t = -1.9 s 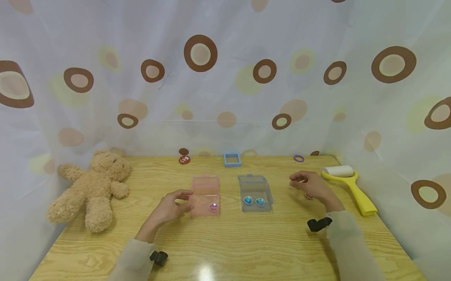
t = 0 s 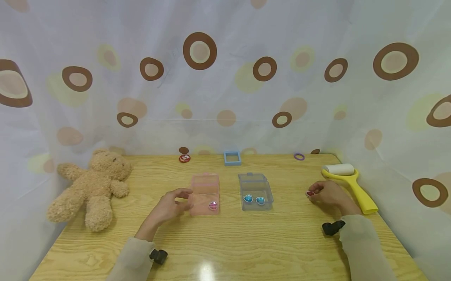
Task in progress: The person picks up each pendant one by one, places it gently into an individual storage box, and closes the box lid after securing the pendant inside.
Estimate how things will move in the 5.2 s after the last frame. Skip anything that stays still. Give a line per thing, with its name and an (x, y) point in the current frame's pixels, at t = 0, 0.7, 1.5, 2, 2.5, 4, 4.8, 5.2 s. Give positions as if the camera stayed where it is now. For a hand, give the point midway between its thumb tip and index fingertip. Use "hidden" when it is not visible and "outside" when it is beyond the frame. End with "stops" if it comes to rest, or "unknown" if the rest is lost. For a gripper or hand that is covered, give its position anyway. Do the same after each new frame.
pink gem pendant: (310, 194) (310, 193) (305, 186) (293, 179) (281, 177) (233, 185) (212, 193) (209, 197)
right hand: (310, 193) (310, 194) (305, 184) (294, 178) (282, 177) (237, 184) (217, 193) (214, 197)

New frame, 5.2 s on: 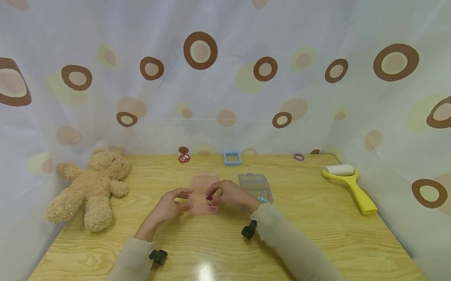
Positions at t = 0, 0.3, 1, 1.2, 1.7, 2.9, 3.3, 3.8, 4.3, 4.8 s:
pink gem pendant: (209, 197) (207, 201) (202, 208) stops
right hand: (214, 197) (213, 198) (213, 198) (214, 197) (218, 185) (222, 178) (223, 172) (224, 171) (222, 177) (220, 190)

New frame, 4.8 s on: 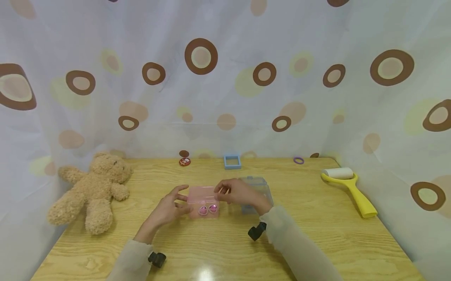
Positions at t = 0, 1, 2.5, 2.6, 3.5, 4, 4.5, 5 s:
left hand: (197, 195) (198, 195) (217, 182) (225, 183) (251, 197) stops
right hand: (220, 193) (220, 196) (256, 174) (259, 173) (267, 177) (267, 178) (269, 173) (273, 168)

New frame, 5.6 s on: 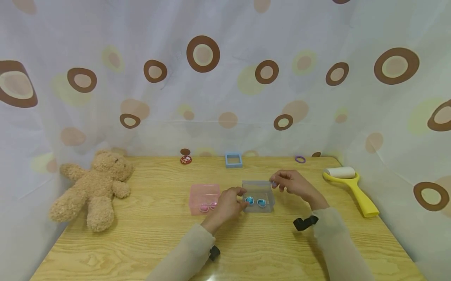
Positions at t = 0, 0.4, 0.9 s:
right hand: (275, 178) (274, 186) (274, 189)

